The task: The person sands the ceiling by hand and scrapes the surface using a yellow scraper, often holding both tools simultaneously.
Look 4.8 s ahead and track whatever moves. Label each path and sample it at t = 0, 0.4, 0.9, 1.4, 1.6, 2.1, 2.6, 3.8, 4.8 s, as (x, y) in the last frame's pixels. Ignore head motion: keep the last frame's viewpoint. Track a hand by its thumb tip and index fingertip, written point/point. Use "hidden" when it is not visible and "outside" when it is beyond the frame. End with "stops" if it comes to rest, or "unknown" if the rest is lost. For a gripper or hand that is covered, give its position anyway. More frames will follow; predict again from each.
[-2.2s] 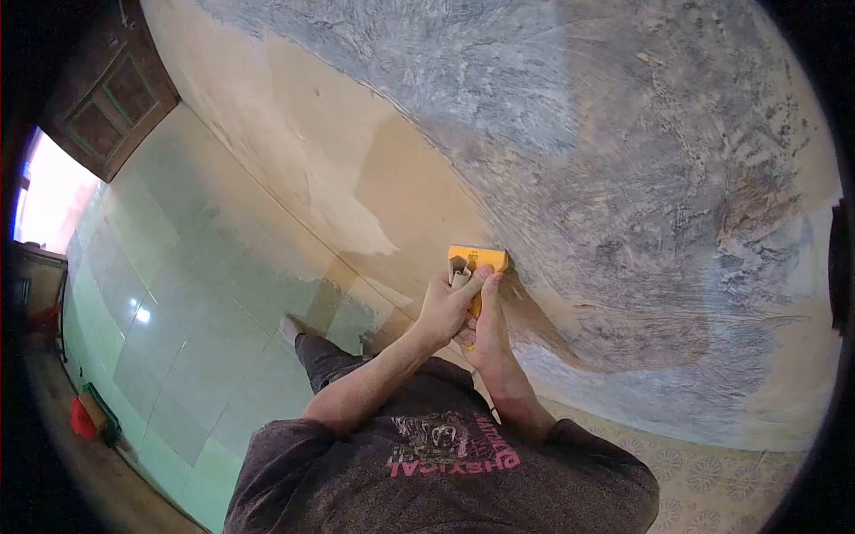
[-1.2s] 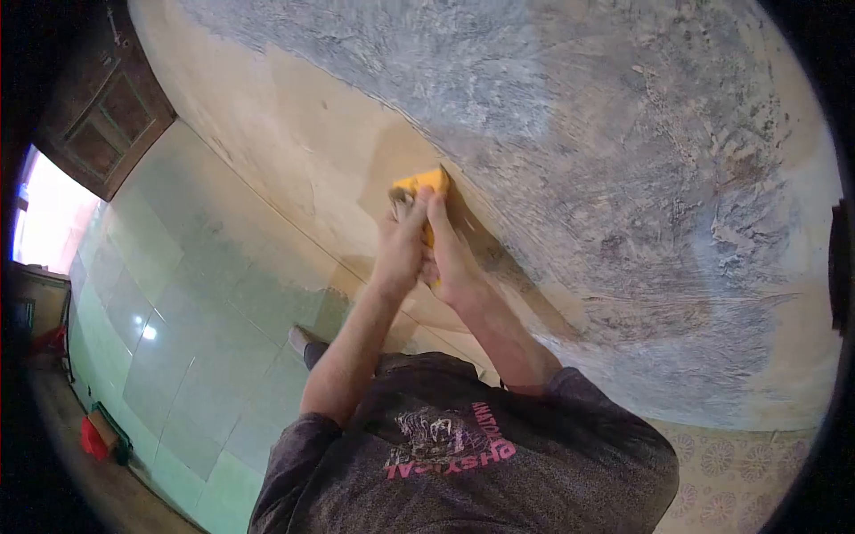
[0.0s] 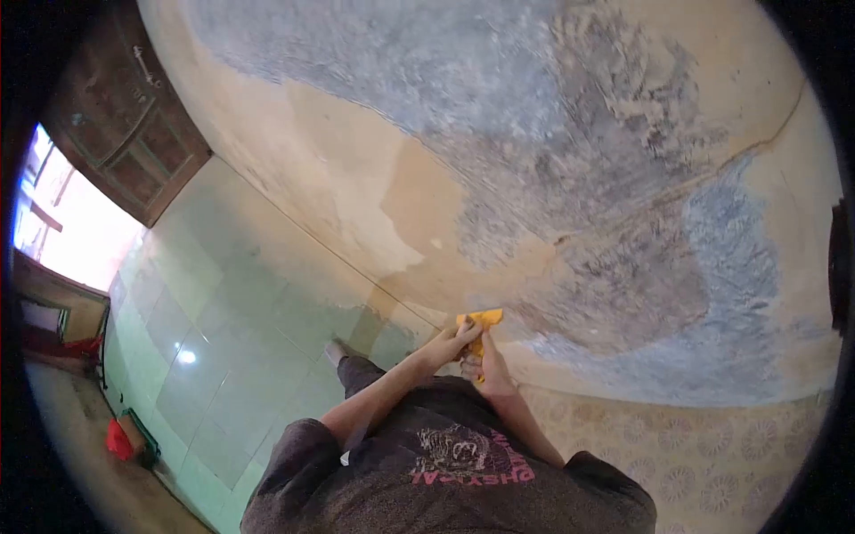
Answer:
yellow scraper: (480, 328) (400, 286) (329, 254) (297, 234) (301, 199) (283, 87) outside outside outside
rolled piece of sandpaper: (464, 324) (348, 315) (236, 277) (252, 238) (242, 194) (220, 74) outside stops
left hand: (479, 325)/(481, 334) (360, 310)/(376, 321) (248, 268)/(250, 286) (255, 234)/(265, 244) (247, 198)/(254, 199) (228, 70)/(237, 60) outside outside outside
right hand: (490, 326)/(470, 345) (406, 289)/(395, 310) (318, 263)/(320, 275) (283, 240)/(288, 246) (289, 212)/(297, 211) (282, 108)/(296, 73) outside outside outside

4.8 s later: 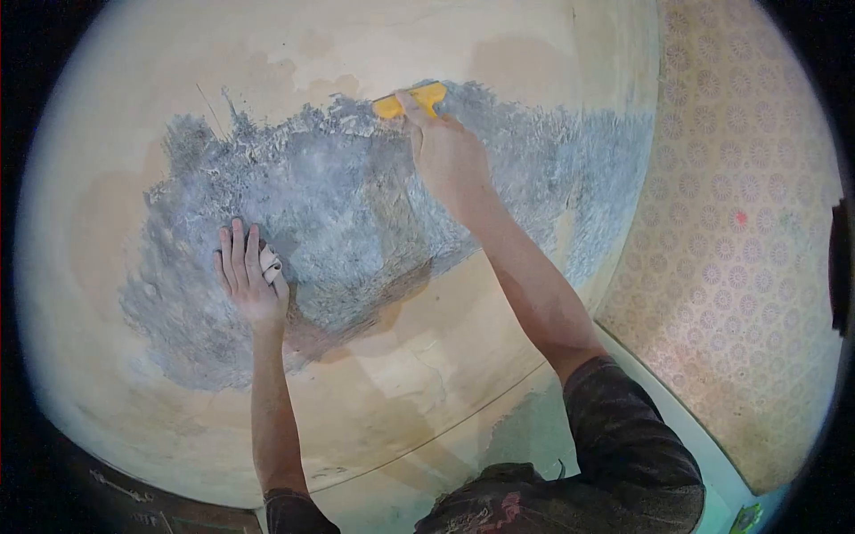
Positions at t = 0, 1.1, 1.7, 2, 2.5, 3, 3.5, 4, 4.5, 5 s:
yellow scraper: (417, 107) (469, 220) (463, 132) (464, 117) (462, 93) (459, 109) (435, 150) (431, 141) (425, 119) (418, 132)
rolled piece of sandpaper: (271, 266) (299, 217) (301, 219) (298, 222) (302, 231) (305, 236) stops
left hand: (265, 257)/(252, 225) (297, 211)/(291, 176) (300, 211)/(287, 175) (294, 215)/(288, 179) (300, 225)/(290, 187) (301, 228)/(293, 195) (301, 231)/(292, 198) (303, 230)/(291, 199) (297, 231)/(292, 198) (293, 232)/(291, 200)
right hand: (420, 135)/(408, 95) (466, 240)/(458, 211) (457, 155)/(451, 123) (460, 131)/(451, 101) (458, 120)/(450, 90) (454, 129)/(444, 103) (436, 163)/(429, 137) (432, 158)/(430, 141) (426, 139)/(424, 122) (419, 147)/(417, 133)

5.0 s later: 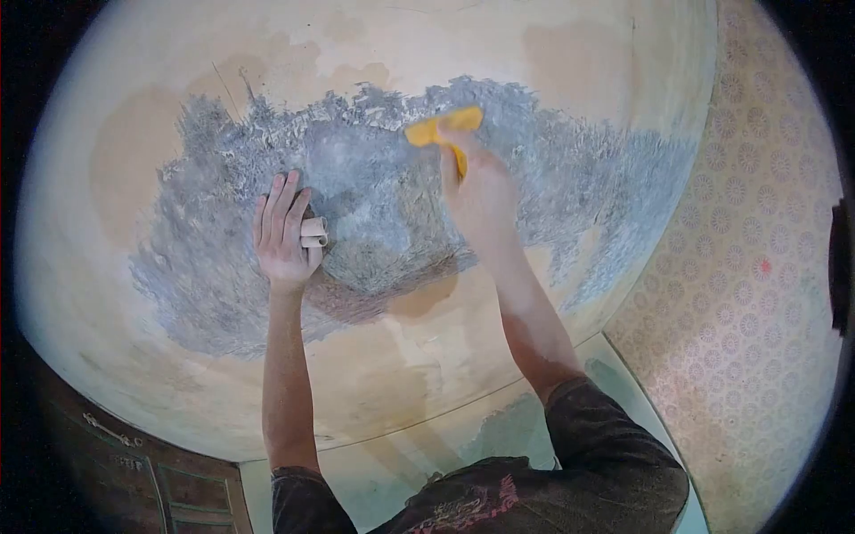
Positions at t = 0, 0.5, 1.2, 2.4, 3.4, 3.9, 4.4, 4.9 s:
yellow scraper: (449, 133) (442, 106) (439, 129) (432, 113) (435, 121) (434, 105) (443, 104) (450, 105)
rolled piece of sandpaper: (314, 232) (311, 235) (310, 238) (312, 244) (312, 249) (311, 251) (309, 252) (308, 259)
left hand: (306, 221)/(306, 189) (305, 224)/(306, 193) (304, 227)/(305, 199) (307, 229)/(304, 203) (316, 235)/(304, 210) (322, 239)/(304, 215) stops
right hand: (447, 151)/(447, 134) (441, 127)/(442, 108) (439, 150)/(437, 132) (432, 129)/(432, 110) (433, 135)/(432, 119) (436, 123)/(434, 106) (443, 121)/(442, 101) (447, 110)/(447, 93)

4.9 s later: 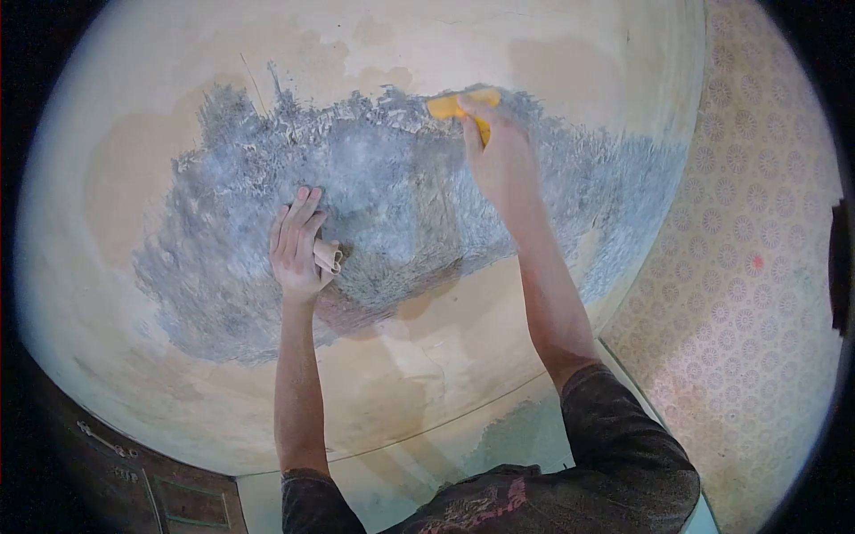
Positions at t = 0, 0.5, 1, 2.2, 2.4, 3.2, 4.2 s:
yellow scraper: (469, 109) (469, 116) (471, 102) (475, 110) (474, 101) (526, 400) (486, 416)
rolled piece of sandpaper: (327, 256) (326, 256) (326, 254) (325, 264) (322, 268) (320, 316) (389, 333)
left hand: (337, 233)/(323, 214) (338, 235)/(322, 215) (337, 232)/(322, 216) (324, 239)/(321, 226) (321, 244)/(320, 232) (334, 313)/(336, 298) (397, 319)/(396, 310)
right hand: (468, 114)/(466, 98) (467, 122)/(466, 107) (472, 114)/(471, 97) (472, 122)/(470, 104) (471, 129)/(470, 114) (527, 391)/(520, 386) (488, 424)/(485, 405)

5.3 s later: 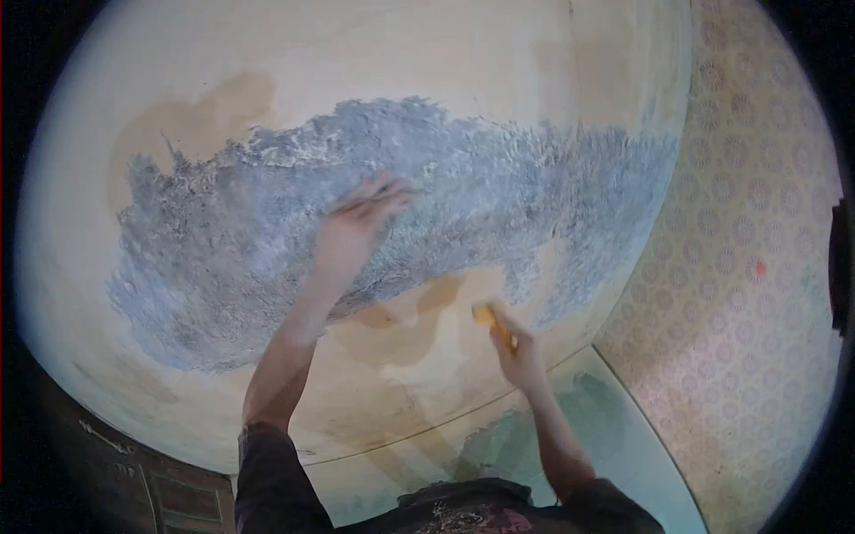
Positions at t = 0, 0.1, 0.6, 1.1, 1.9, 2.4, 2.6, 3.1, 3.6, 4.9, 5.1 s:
yellow scraper: (492, 322) (503, 270) (474, 144) (472, 124) (468, 125) (469, 124) (467, 134) (483, 142) (481, 139) (487, 147) (489, 148)
left hand: (373, 213)/(400, 196) (337, 222)/(359, 202) (286, 248)/(292, 229) (287, 247)/(289, 226) (289, 249)/(288, 231) (291, 248)/(288, 230) (291, 248)/(289, 230) (293, 253)/(291, 234) stops
right hand: (496, 331)/(494, 311) (502, 284)/(500, 259) (475, 164)/(471, 136) (469, 146)/(466, 120) (469, 145)/(467, 120) (466, 145)/(465, 117) (466, 147)/(463, 119) (480, 155)/(482, 135) (476, 149)/(481, 132) (483, 161)/(488, 143) (485, 162)/(489, 145)

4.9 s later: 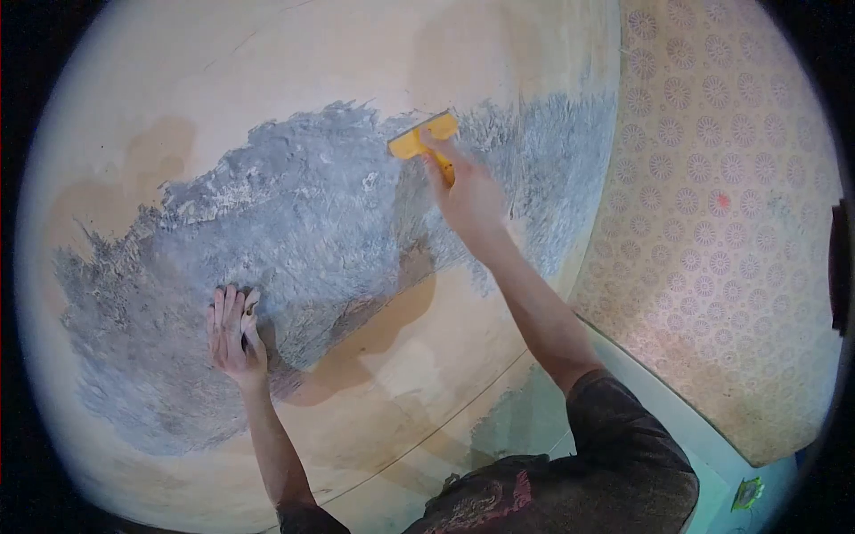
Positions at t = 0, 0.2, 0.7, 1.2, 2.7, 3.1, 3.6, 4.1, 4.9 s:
yellow scraper: (429, 143) (432, 143) (434, 142) (436, 142) (410, 133) (404, 136) stops
rolled piece of sandpaper: (250, 311) (251, 311) (253, 312) (254, 313) (258, 316) (261, 315) stops
right hand: (428, 159)/(429, 137) (431, 160)/(431, 139) (434, 157)/(435, 136) (434, 158)/(435, 138) (408, 143)/(408, 124) (403, 157)/(403, 134) (404, 149)/(406, 127) (402, 151)/(404, 130) (398, 156)/(402, 134)

